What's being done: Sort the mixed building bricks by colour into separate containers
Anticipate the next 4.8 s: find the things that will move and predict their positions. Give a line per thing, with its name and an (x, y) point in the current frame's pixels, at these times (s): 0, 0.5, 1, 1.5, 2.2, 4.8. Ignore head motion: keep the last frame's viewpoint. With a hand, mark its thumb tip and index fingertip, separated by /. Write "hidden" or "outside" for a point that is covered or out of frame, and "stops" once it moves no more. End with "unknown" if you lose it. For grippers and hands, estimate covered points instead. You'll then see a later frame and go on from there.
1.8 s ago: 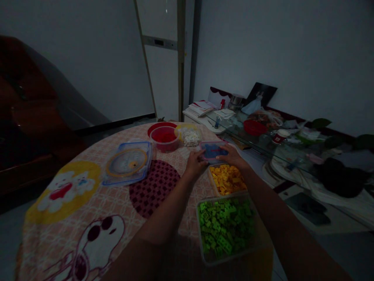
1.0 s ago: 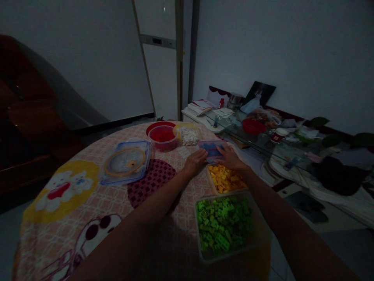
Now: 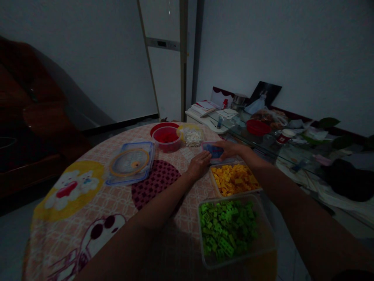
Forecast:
left hand: (209, 163)/(212, 157) (216, 163)/(214, 155) (218, 163)/(215, 157) (218, 161)/(215, 156) (218, 161)/(215, 156) (204, 151)/(204, 158)
right hand: (220, 161)/(211, 148) (220, 155)/(213, 144) (212, 143)/(213, 145) (212, 144)/(211, 144) (214, 142)/(214, 143) (229, 147)/(231, 152)

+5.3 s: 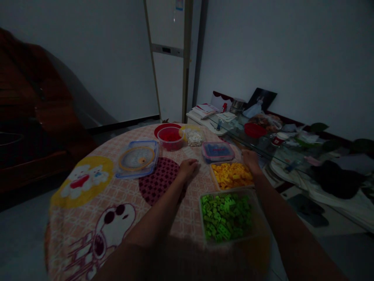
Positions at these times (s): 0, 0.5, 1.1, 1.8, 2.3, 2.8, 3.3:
left hand: (198, 163)/(198, 161) (198, 176)/(199, 173) (205, 178)/(206, 174) (206, 181)/(207, 177) (206, 181)/(206, 176) (206, 183)/(206, 176) (161, 159)/(163, 153)
right hand: (243, 152)/(239, 157) (253, 168)/(249, 166) (246, 166)/(242, 167) (219, 159)/(220, 164) (218, 158)/(219, 161) (218, 156)/(219, 159) (189, 156)/(191, 159)

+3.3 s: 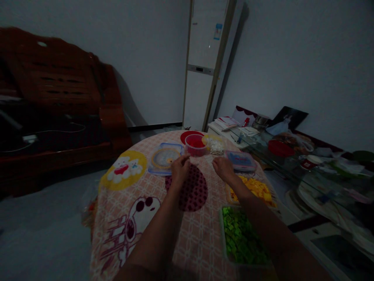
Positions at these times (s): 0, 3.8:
round clear lid with orange rim: (165, 158) (198, 142)
left hand: (188, 161)/(190, 156) (188, 143)/(186, 141)
right hand: (213, 163)/(213, 167) (206, 141)/(204, 139)

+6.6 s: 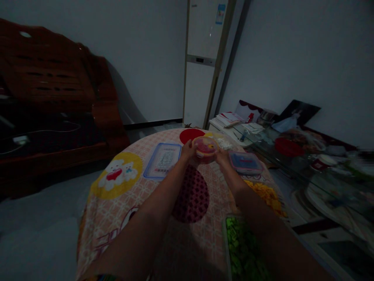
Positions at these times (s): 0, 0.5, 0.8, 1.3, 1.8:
clear container of green bricks: (249, 247) (249, 247) (249, 247) (249, 247) (254, 241)

